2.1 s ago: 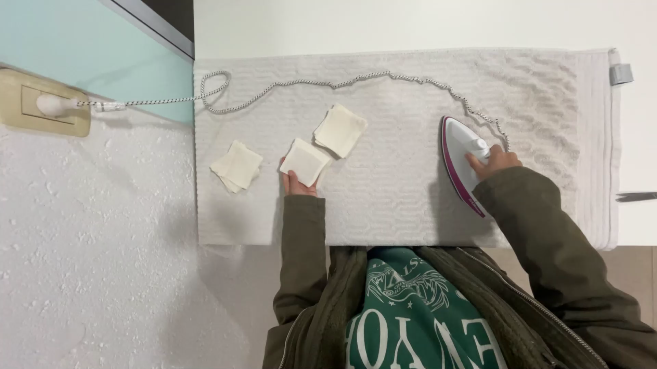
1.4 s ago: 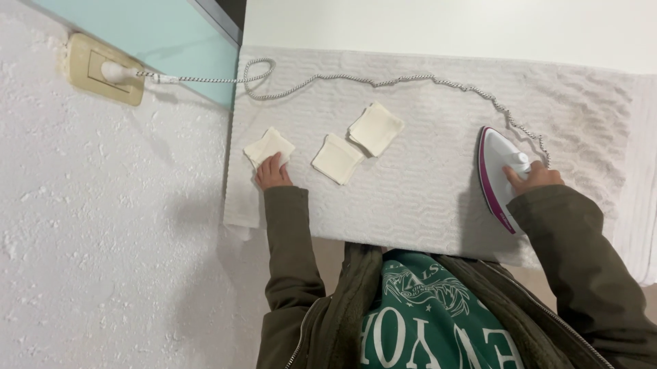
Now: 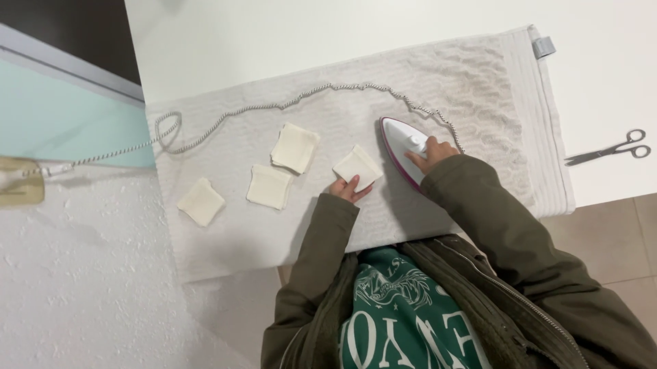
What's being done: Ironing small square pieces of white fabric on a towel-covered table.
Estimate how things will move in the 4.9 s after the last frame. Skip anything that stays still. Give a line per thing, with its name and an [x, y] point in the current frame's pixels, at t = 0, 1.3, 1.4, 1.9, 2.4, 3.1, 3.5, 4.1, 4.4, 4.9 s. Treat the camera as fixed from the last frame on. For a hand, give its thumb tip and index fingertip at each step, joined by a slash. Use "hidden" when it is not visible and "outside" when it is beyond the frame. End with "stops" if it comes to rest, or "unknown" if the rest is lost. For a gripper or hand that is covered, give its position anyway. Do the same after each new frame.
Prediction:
white and magenta steam iron: [413, 154] [370, 177] [372, 177] [370, 179] [365, 177] [372, 180] stops
left hand: [356, 176]/[360, 171] [329, 182]/[330, 179] stops
right hand: [407, 156]/[431, 151] [364, 180]/[382, 170] [367, 181]/[385, 169] [365, 183]/[385, 172] [363, 183]/[383, 171] [368, 184]/[387, 172] stops

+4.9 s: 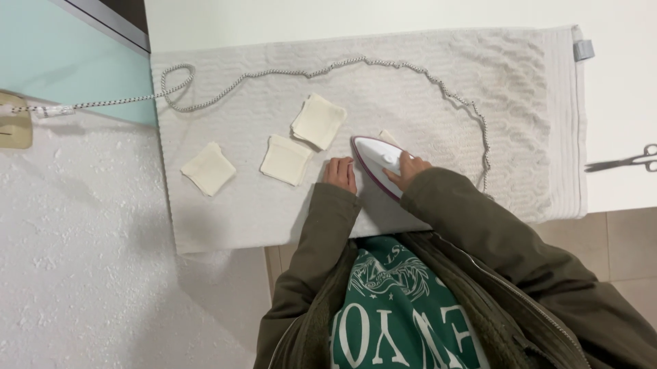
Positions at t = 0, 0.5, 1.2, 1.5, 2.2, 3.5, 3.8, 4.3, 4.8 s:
white and magenta steam iron: [387, 167] [389, 169] [389, 158] [391, 157] [398, 156] stops
left hand: [349, 167]/[350, 160] [348, 170]/[349, 163] [349, 168]/[347, 158] [371, 175]/[361, 151] [376, 180]/[359, 150] [375, 177]/[358, 148] [375, 177]/[358, 148] [376, 178]/[359, 148] [368, 178]/[349, 149]
right hand: [385, 172]/[404, 162] [386, 171]/[406, 159] [387, 162]/[408, 156] [389, 159]/[411, 153] [395, 155]/[416, 149] [394, 151]/[417, 147] [394, 151]/[417, 145] stops

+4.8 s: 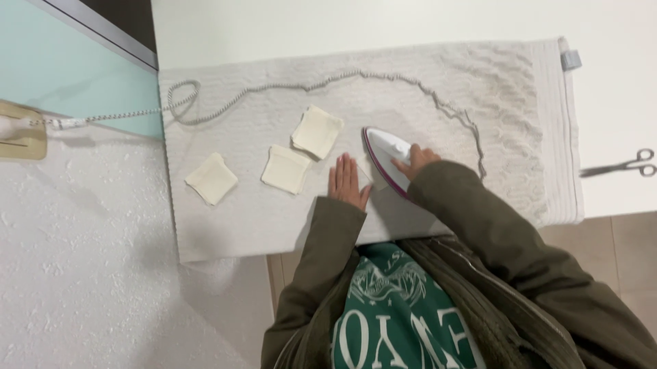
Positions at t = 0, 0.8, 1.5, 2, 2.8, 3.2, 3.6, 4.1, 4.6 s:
white and magenta steam iron: [395, 162] [386, 166] [388, 176] [381, 171] [394, 166] [395, 163] [423, 165] [434, 160] [440, 157]
small white fabric square: [380, 166] [380, 166] [380, 166] [380, 166] [380, 166] [380, 166] [384, 168] [385, 169] [290, 174]
left hand: [370, 187]/[351, 159] [364, 189]/[344, 163] [366, 191]/[346, 166] [346, 186]/[344, 170] [371, 187]/[366, 168] [369, 184]/[365, 167] [371, 166]/[361, 159] [380, 173]/[376, 162] [277, 178]/[280, 165]
right hand: [392, 160]/[412, 154] [382, 169]/[403, 162] [381, 177]/[401, 167] [378, 174]/[398, 168] [391, 169]/[413, 161] [392, 164]/[413, 160] [420, 164]/[443, 159] [429, 155]/[451, 151] [437, 152]/[458, 149]

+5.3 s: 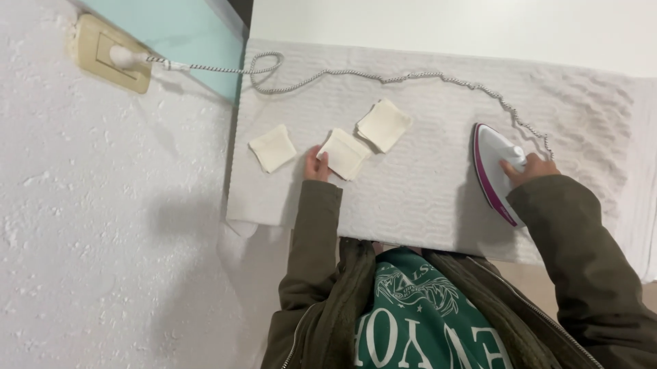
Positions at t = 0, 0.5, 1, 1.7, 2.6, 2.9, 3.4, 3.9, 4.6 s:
white and magenta steam iron: [504, 172] [502, 171] [507, 172] [498, 177] [442, 162] [441, 165] [443, 174] [440, 177] [442, 170]
small white fabric square: [273, 148] [270, 144] [274, 144] [404, 164] [429, 161] [431, 165] [437, 164] stops
left hand: [326, 153]/[319, 146] [285, 158]/[283, 153] [285, 158]/[286, 150] [389, 155]/[392, 147] [407, 157]/[403, 166] [410, 159]/[403, 169] [398, 177]/[396, 174] [400, 178]/[397, 175] [410, 187]/[417, 171]
right hand: [500, 162]/[525, 164] [500, 164]/[525, 167] [502, 165]/[528, 167] [494, 166]/[518, 170] [439, 166]/[460, 160] [438, 168]/[460, 159] [440, 178]/[461, 168] [437, 181]/[458, 171] [439, 173]/[461, 167]

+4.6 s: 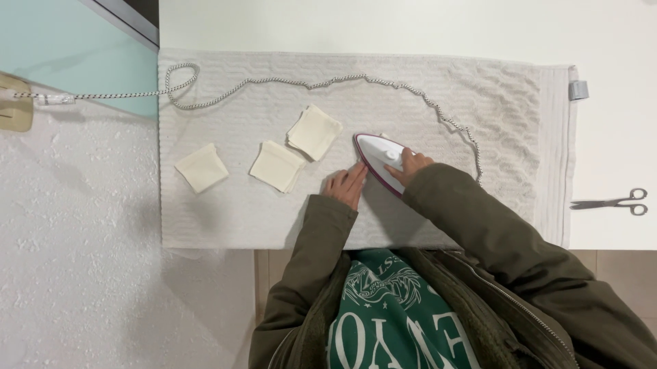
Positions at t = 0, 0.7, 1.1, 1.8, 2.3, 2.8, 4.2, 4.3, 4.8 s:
white and magenta steam iron: [390, 165] [394, 156] [392, 152] [398, 150] [395, 169] [382, 163] stops
right hand: [387, 168]/[407, 159] [389, 157]/[411, 150] [390, 155]/[412, 147] [394, 148]/[418, 142] [396, 166]/[414, 160] [380, 169]/[400, 159] stops

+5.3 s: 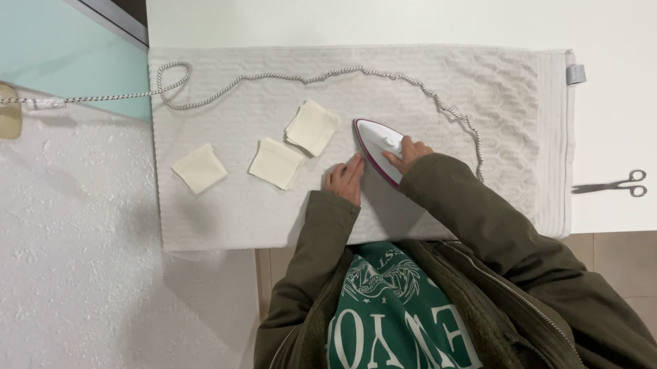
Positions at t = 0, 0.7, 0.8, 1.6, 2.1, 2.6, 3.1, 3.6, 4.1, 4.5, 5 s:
white and magenta steam iron: [387, 154] [395, 147] [393, 142] [400, 140] [408, 144] [432, 154] [441, 166] stops
small white fabric square: [382, 157] [382, 157] [382, 157] [382, 157] [382, 157] [381, 156] [380, 162] [320, 171] [309, 157] [311, 156] [308, 163]
left hand: [355, 186]/[362, 161] [356, 186]/[364, 158] [357, 186]/[365, 158] [357, 185]/[366, 158] [357, 183]/[365, 157] [367, 156]/[359, 143] [369, 160]/[364, 155] [309, 178]/[312, 172] [297, 175]/[291, 164] [289, 179]/[288, 173] [246, 181]/[243, 174]
right hand: [384, 156]/[406, 148] [391, 146]/[413, 141] [390, 143]/[414, 138] [396, 141]/[418, 137] [400, 142]/[423, 137] [424, 147]/[447, 144] [408, 148]/[412, 120] [331, 164]/[334, 157] [316, 148]/[315, 136] [315, 148]/[316, 135] [428, 131]/[443, 114]

